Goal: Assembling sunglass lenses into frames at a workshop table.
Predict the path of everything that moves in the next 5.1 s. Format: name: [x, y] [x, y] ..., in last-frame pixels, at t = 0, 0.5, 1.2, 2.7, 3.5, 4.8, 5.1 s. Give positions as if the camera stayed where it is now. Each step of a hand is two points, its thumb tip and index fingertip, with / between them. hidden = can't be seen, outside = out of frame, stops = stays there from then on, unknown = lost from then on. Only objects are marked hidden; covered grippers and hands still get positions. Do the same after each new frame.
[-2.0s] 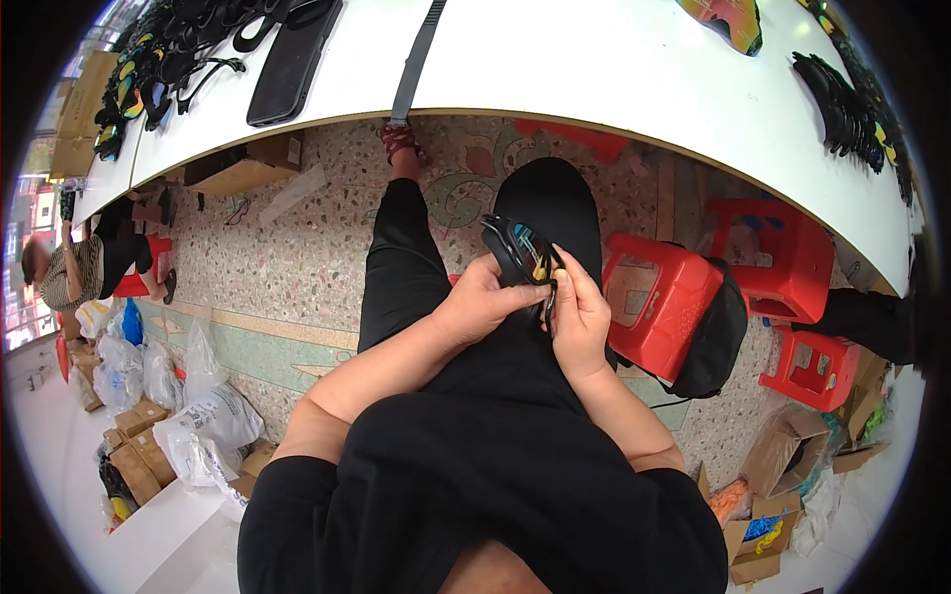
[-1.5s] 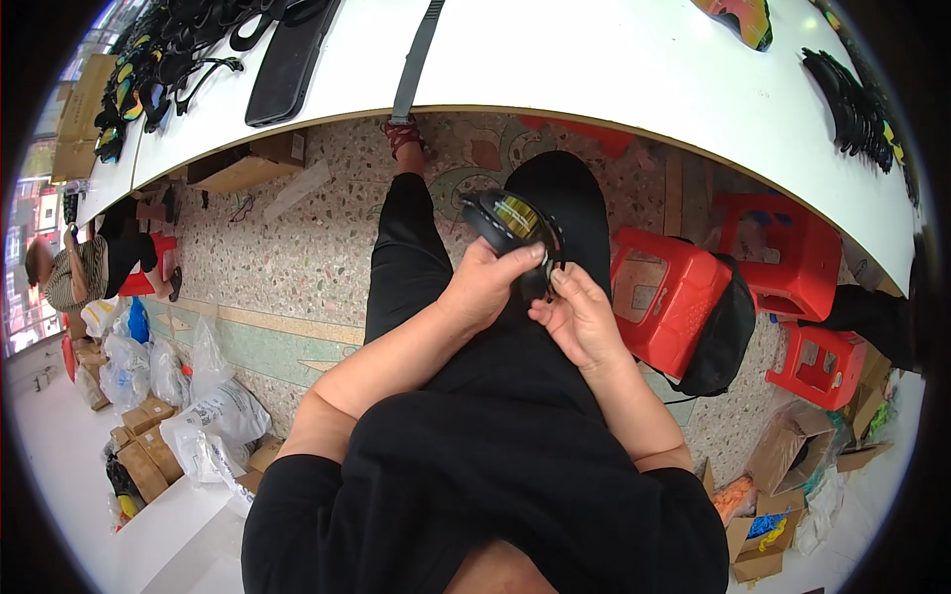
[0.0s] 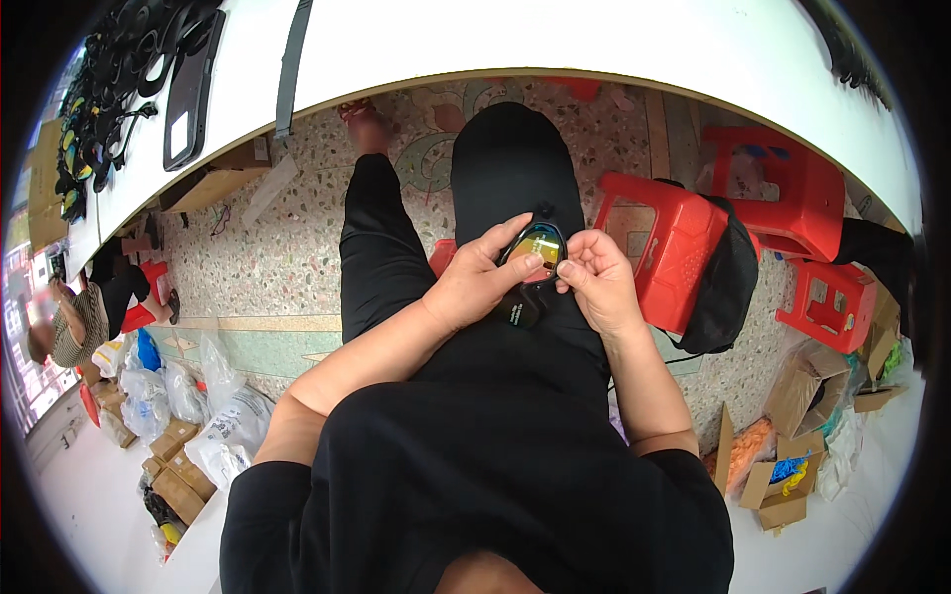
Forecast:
black goggles with mirrored lens: [533, 270] [532, 271] [529, 269] [539, 269] [536, 258] [550, 271] [559, 276]
left hand: [535, 259]/[532, 221] [526, 256]/[515, 216] [507, 249]/[502, 239] [523, 259]/[518, 253] [524, 273]/[502, 263] [523, 245]/[530, 221] [542, 254]/[547, 226]
right hand: [559, 262]/[564, 243] [549, 256]/[550, 221] [548, 258]/[545, 224] [550, 230]/[561, 230] [546, 276]/[566, 228] [573, 246]/[573, 229] [578, 242]/[578, 241]

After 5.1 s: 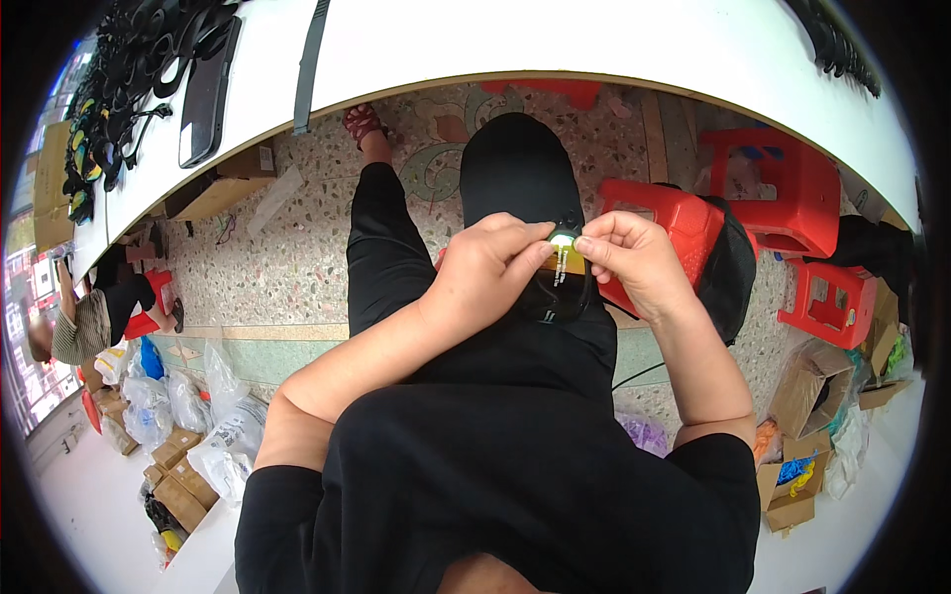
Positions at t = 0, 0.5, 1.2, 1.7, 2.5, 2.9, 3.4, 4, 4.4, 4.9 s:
black goggles with mirrored lens: [562, 272] [568, 286] [564, 292] [567, 267] [542, 262] [514, 281] [506, 273] [517, 287] [498, 285] [501, 290]
left hand: [545, 251]/[549, 224] [570, 266]/[562, 261] [562, 279]/[557, 266] [550, 248]/[538, 245] [530, 287]/[512, 256] [495, 299]/[515, 222] [499, 285]/[480, 243] [508, 306]/[490, 255] [477, 317]/[466, 291] [481, 316]/[470, 296]
right hand: [579, 239]/[579, 238] [581, 275]/[582, 260] [572, 286]/[572, 261] [552, 286]/[581, 249] [536, 264]/[545, 219] [507, 280]/[503, 245] [528, 301]/[530, 277] [528, 319]/[533, 268] [516, 305]/[517, 275] [510, 314]/[520, 270]

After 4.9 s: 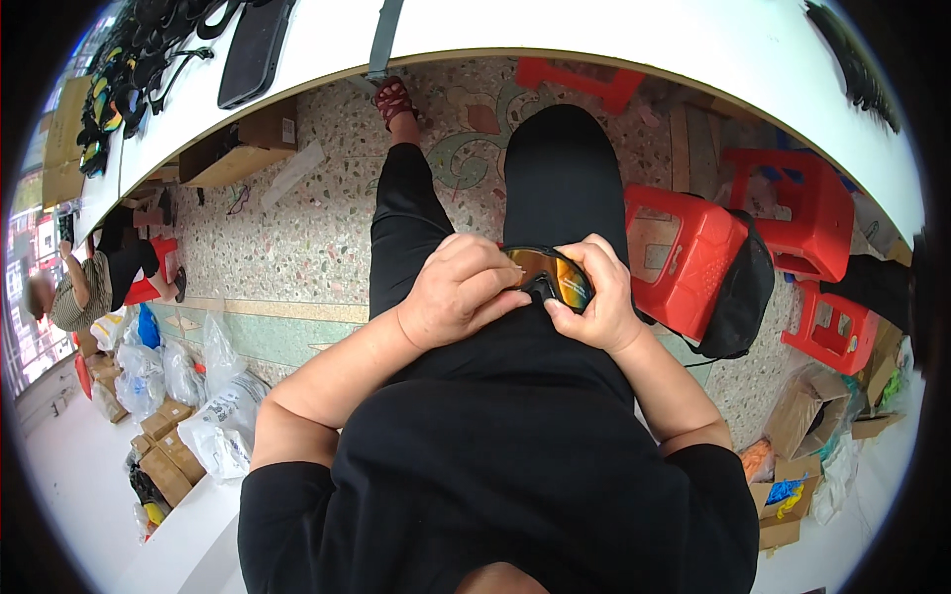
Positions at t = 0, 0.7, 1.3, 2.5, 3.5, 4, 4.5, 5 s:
left hand: [521, 299]/[516, 277] [536, 308]/[533, 249] [543, 296]/[534, 248] [549, 298]/[538, 259] [546, 290]/[537, 253] [550, 285]/[540, 252] [540, 271]/[530, 243] [536, 280]/[520, 249]
right hand: [548, 301]/[563, 258] [546, 301]/[562, 246] [551, 312]/[557, 243] [548, 320]/[556, 256] [543, 308]/[550, 253] [542, 309]/[552, 258] [533, 299]/[547, 259] [530, 304]/[541, 260]

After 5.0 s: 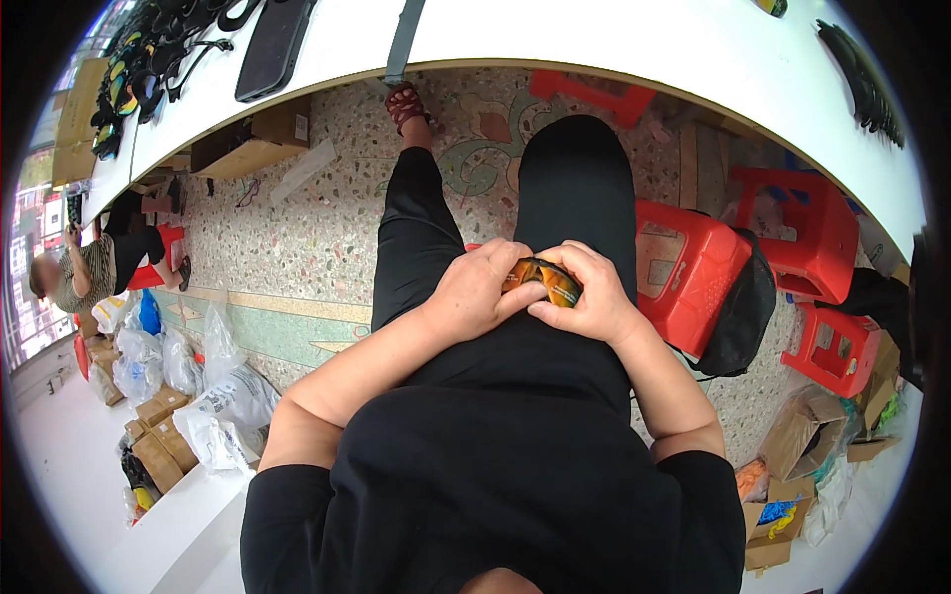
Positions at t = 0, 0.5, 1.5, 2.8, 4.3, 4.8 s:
black goggles with mirrored lens: [541, 279] [537, 298] [548, 287] [535, 248] [830, 61] [827, 41]
left hand: [538, 286]/[523, 255] [513, 327]/[527, 257] [535, 308]/[535, 251] [523, 269]/[487, 209] [491, 264]/[489, 249] [488, 270]/[487, 257]
right hand: [531, 310]/[544, 266] [567, 335]/[566, 266] [550, 302]/[571, 256] [578, 278]/[589, 232] [844, 105]/[849, 117] [768, 6]/outside

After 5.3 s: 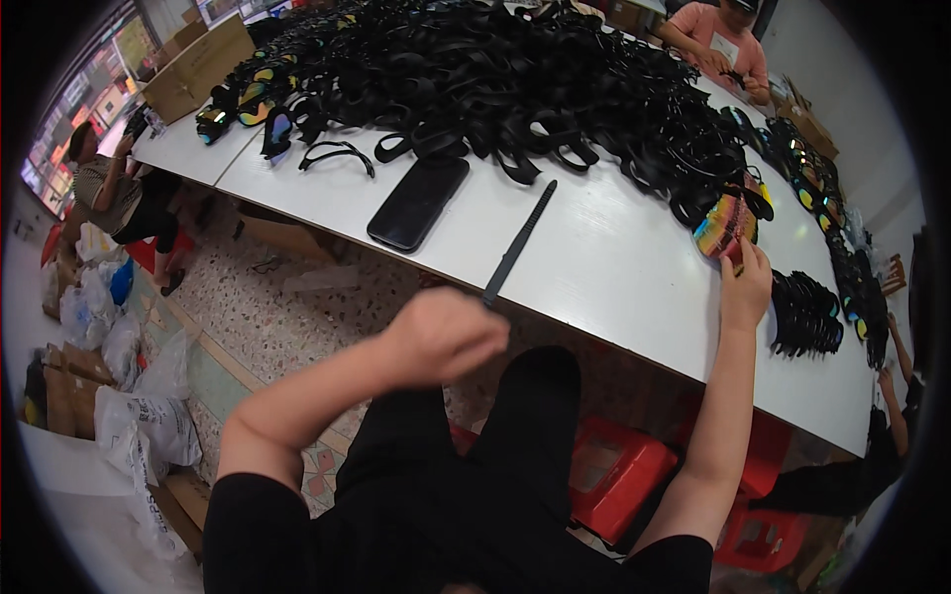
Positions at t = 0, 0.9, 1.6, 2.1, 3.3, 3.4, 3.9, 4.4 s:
rainbow mirrored lens: [728, 242] [691, 352] [598, 462] [565, 459] [524, 425] [524, 425] [520, 430] [509, 432]
black goggle frame: hidden [568, 191] [526, 435] [514, 405] [505, 417] [505, 417] [501, 430] [488, 426]
left hand: [496, 343]/[496, 333] [543, 213]/[549, 202] [496, 424]/[501, 416] [481, 378]/[497, 359] [499, 387]/[505, 394] [501, 389]/[505, 395] [498, 409]/[512, 392] [492, 449]/[515, 403]
right hand: [728, 259]/[743, 238] [699, 345]/[691, 312] [611, 469]/[594, 432] [573, 464]/[562, 434] [526, 442]/[549, 423] [527, 443]/[549, 423] [520, 447]/[541, 425] [511, 450]/[530, 427]

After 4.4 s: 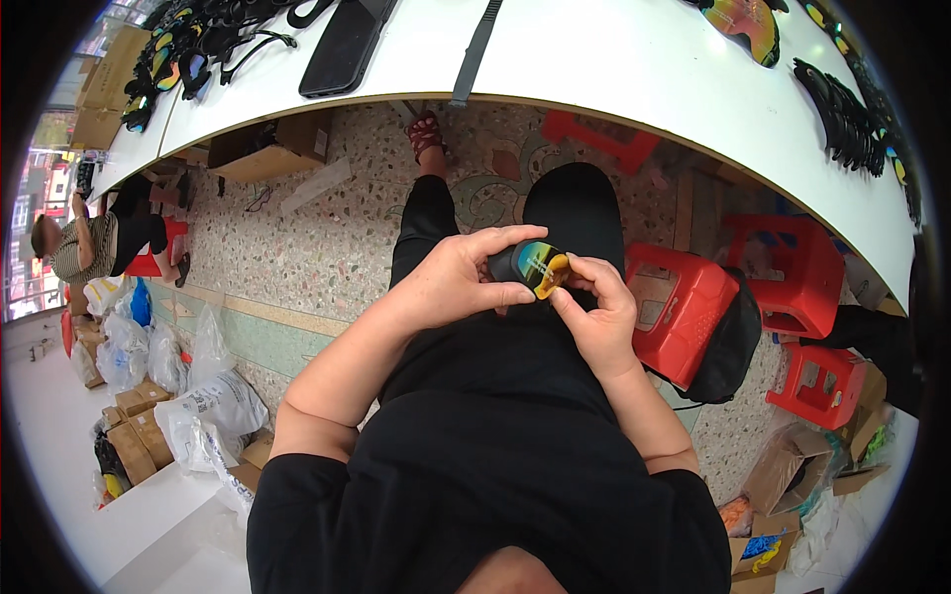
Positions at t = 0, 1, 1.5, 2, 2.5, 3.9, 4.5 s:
rainbow mirrored lens: [544, 269] [535, 279] [527, 290] [532, 276] [532, 262] [530, 283] [525, 289]
black goggle frame: [516, 267] [511, 277] [518, 300] [533, 298] [530, 287] [521, 300] [525, 310]
left hand: [527, 295]/[540, 231] [527, 321]/[549, 250] [509, 332]/[532, 263] [524, 320]/[538, 245] [527, 308]/[522, 231] [517, 322]/[516, 241] [508, 337]/[524, 258]
right hand: [553, 292]/[568, 258] [549, 297]/[559, 263] [567, 294]/[584, 260] [541, 328]/[566, 264] [542, 316]/[565, 258] [542, 323]/[562, 265] [560, 311]/[573, 255]

